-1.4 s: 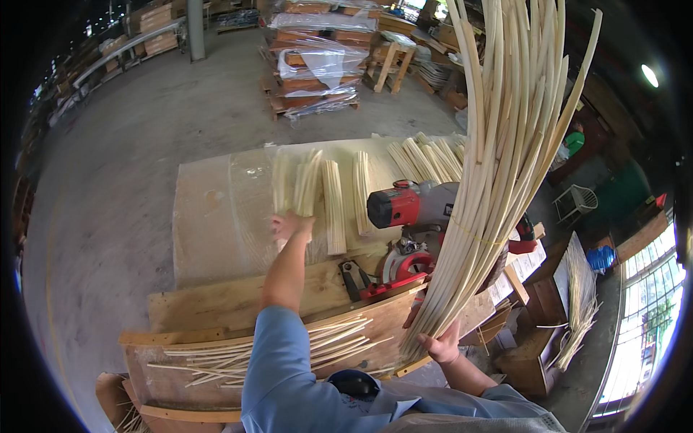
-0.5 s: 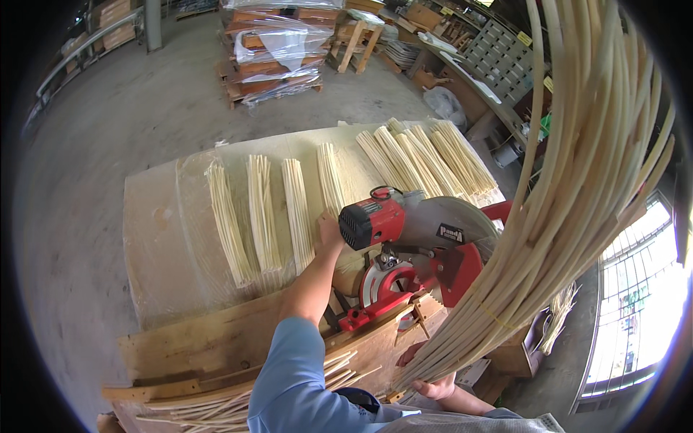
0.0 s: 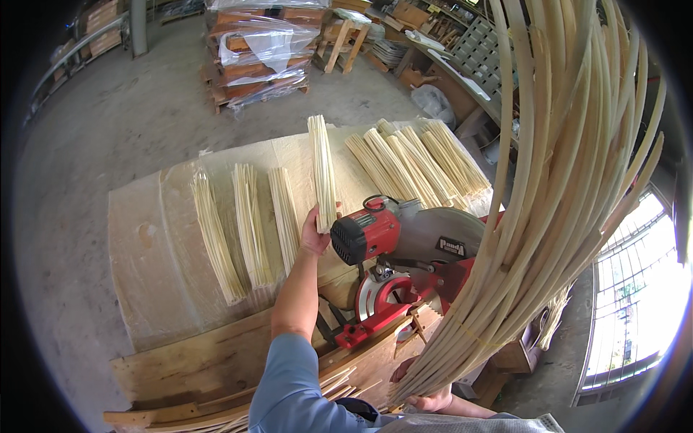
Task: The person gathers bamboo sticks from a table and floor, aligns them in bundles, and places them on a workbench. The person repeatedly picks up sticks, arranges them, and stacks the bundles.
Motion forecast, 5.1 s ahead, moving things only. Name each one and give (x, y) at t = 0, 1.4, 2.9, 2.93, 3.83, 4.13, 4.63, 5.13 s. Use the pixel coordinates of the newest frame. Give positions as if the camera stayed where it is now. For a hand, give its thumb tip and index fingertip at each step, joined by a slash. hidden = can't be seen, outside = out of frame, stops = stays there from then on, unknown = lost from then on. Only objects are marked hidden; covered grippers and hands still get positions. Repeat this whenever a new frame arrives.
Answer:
long stick bundle tied with yellow band: (536, 238) (500, 206) (510, 273) (511, 270) (422, 240) (156, 259) (175, 284) (240, 352)
short bamboo stick bundle: (285, 220) (285, 220) (288, 224) (289, 222) (282, 187) (282, 187) (282, 187) hidden
short bamboo stick bundle: (323, 173) (305, 142) (266, 224) (266, 222) (264, 198) (264, 198) (264, 198) hidden
left hand: (316, 202)/(334, 200) (265, 213)/(247, 196) (302, 291)/(306, 268) (302, 287)/(307, 265) (259, 262)/(251, 245) (155, 377)/(141, 357) outside outside
right hand: (407, 398)/(403, 372) (404, 389)/(401, 359) (408, 413)/(406, 382) (408, 412)/(407, 381) (400, 398)/(393, 369) (233, 352)/(238, 309) (202, 308)/(214, 290) (368, 419)/(368, 415)

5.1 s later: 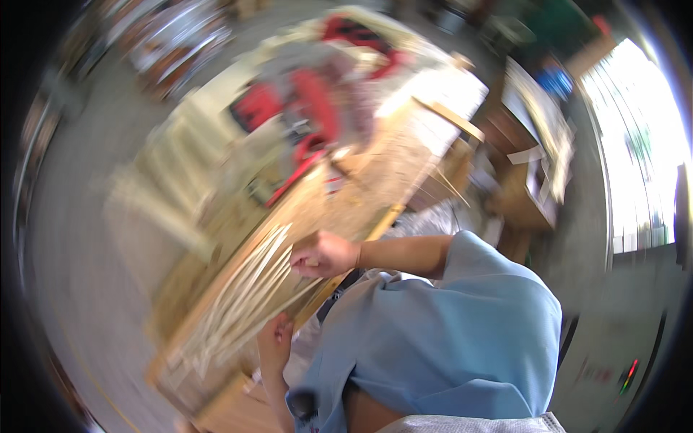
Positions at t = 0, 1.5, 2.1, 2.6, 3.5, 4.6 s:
single long bamboo stick: (276, 314) (449, 175) (446, 170) (448, 177) (474, 175) hidden
left hand: (289, 325)/(281, 314) (463, 195)/(463, 198) (450, 202)/(445, 204) (434, 191)/(426, 195) (479, 170)/(470, 164) (532, 144)/(524, 143)
right hand: (298, 270)/(296, 265) (527, 209)/(524, 211) (513, 175)/(509, 171) (498, 177)/(492, 174) (532, 170)/(532, 172) (546, 142)/(543, 140)

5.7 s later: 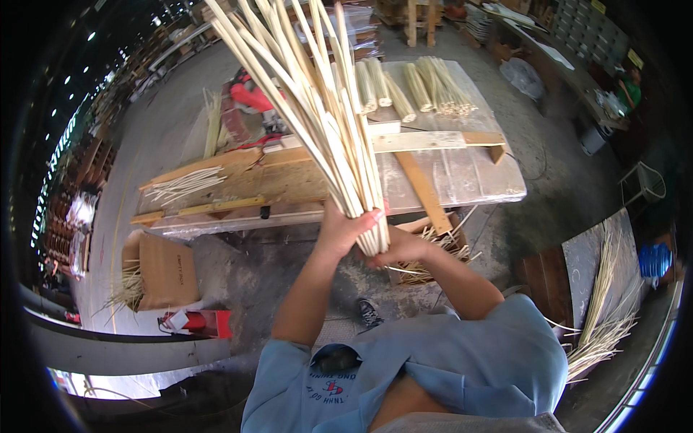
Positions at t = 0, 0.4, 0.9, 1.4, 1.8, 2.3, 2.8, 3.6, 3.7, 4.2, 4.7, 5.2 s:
loose bunch of long bamboo sticks: (325, 124) (205, 125) (247, 126) (249, 110) (264, 108) (248, 101) (253, 95) (291, 116) (298, 110) (296, 88) (330, 97) (313, 94)
left hand: (376, 215)/(375, 194) (279, 181)/(267, 161) (293, 176)/(289, 161) (290, 164)/(291, 145) (295, 179)/(301, 167) (296, 177)/(299, 166) (301, 176)/(306, 161) (305, 180)/(308, 164) (307, 178)/(311, 162) (298, 148)/(302, 143) (300, 166)/(301, 169) (276, 188)/(274, 189)
right hand: (370, 265)/(359, 241) (216, 184)/(202, 116) (253, 164)/(251, 131) (250, 151)/(258, 119) (254, 156)/(279, 120) (232, 128)/(248, 102) (238, 113)/(242, 107) (305, 146)/(332, 115) (286, 171)/(312, 138) (313, 125)/(321, 119) (308, 134)/(319, 127) (349, 118)/(359, 114)

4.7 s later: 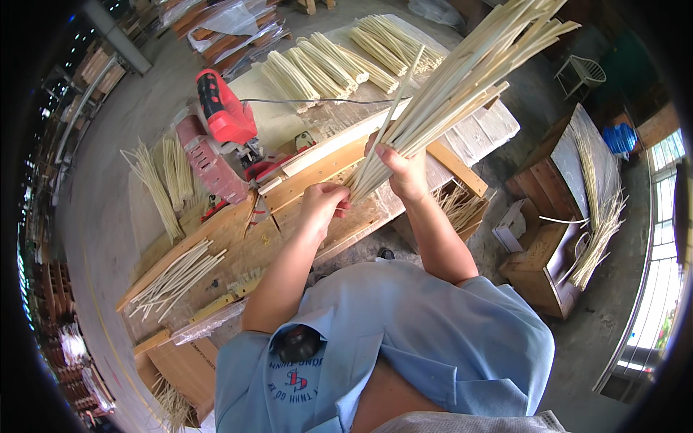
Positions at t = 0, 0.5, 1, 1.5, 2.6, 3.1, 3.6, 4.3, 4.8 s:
loose bunch of long bamboo sticks: (444, 97) (471, 102) (434, 117) (470, 116) (543, 213) (527, 208) (506, 212) (521, 197) (546, 193)
left hand: (348, 190)/(347, 194) (303, 226)/(300, 228) (274, 235)/(267, 231) (460, 209)/(465, 190) (495, 220)/(494, 214) (487, 219)/(485, 210) (444, 203)/(441, 200) (421, 205)/(425, 214) (419, 202)/(421, 208)
right hand: (379, 150)/(379, 134) (446, 119)/(434, 107) (388, 171)/(392, 154) (414, 214)/(416, 194) (538, 198)/(538, 196) (520, 196)/(523, 196) (507, 194)/(509, 195) (526, 186)/(527, 188) (562, 185)/(563, 187)

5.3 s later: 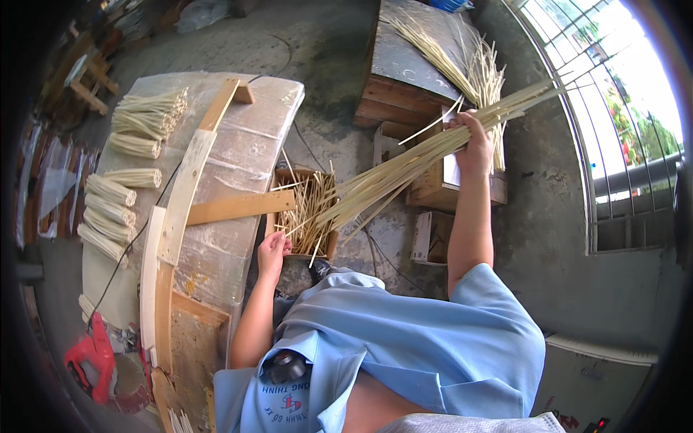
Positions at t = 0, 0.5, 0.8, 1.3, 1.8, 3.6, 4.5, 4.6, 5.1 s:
loose bunch of long bamboo sticks: (428, 155) (397, 145) (393, 146) (388, 150) (389, 154) (359, 151) (393, 140) (388, 145) (350, 163)
single thin bamboo stick: hidden hidden hidden hidden hidden hidden (316, 186) (294, 204) (192, 324)
pivoting wooden stop plank: (241, 207) (241, 207) (241, 207) (241, 207) (245, 203) (221, 209) stops
left hand: (284, 232)/(286, 231) (329, 204)/(323, 194) (345, 195)/(346, 184) (327, 206)/(324, 201) (307, 223)/(306, 223) (267, 247)/(264, 247) (262, 213)/(262, 218) (238, 233)/(238, 237) (178, 382)/(179, 381)
right hand: (464, 115)/(468, 112) (415, 109)/(417, 110) (391, 124)/(395, 124) (396, 124)/(400, 124) (412, 118)/(414, 119) (361, 132)/(365, 133) (435, 109)/(438, 111) (434, 111)/(438, 112) (384, 110)/(383, 114)

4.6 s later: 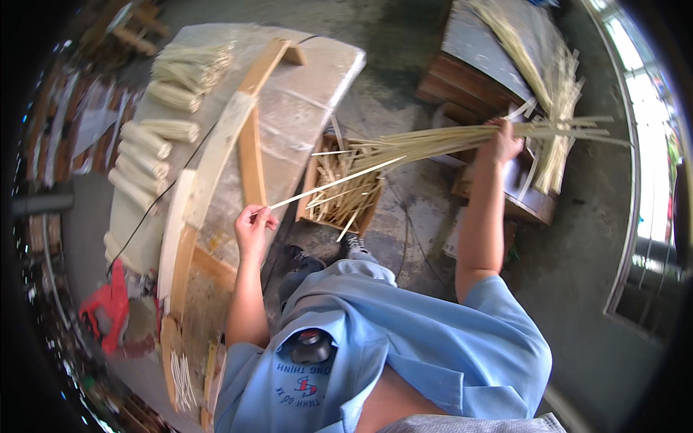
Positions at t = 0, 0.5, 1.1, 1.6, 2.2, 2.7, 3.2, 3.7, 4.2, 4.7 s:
loose bunch of long bamboo sticks: (444, 141) (398, 153) (365, 184) (355, 189) (353, 186) (402, 183) (402, 150) (397, 132) (389, 129) (384, 139)
single thin bamboo stick: (330, 185) (208, 285) (187, 267) (187, 268) (185, 272) (248, 268) hidden hidden hidden hidden
left hand: (266, 208)/(266, 211) (186, 335)/(187, 334) (172, 312)/(177, 312) (178, 301)/(182, 299) (176, 310)/(180, 312) (222, 281)/(223, 278) (334, 205)/(334, 196) (371, 171)/(380, 161) (347, 182)/(345, 182) (373, 204)/(356, 185)
right hand: (501, 117)/(506, 119) (446, 104)/(444, 109) (423, 136)/(425, 141) (432, 138)/(429, 145) (421, 142)/(425, 140) (418, 153)/(426, 154) (411, 123)/(416, 124) (393, 120)/(396, 120) (393, 109)/(397, 109) (400, 111)/(403, 112)

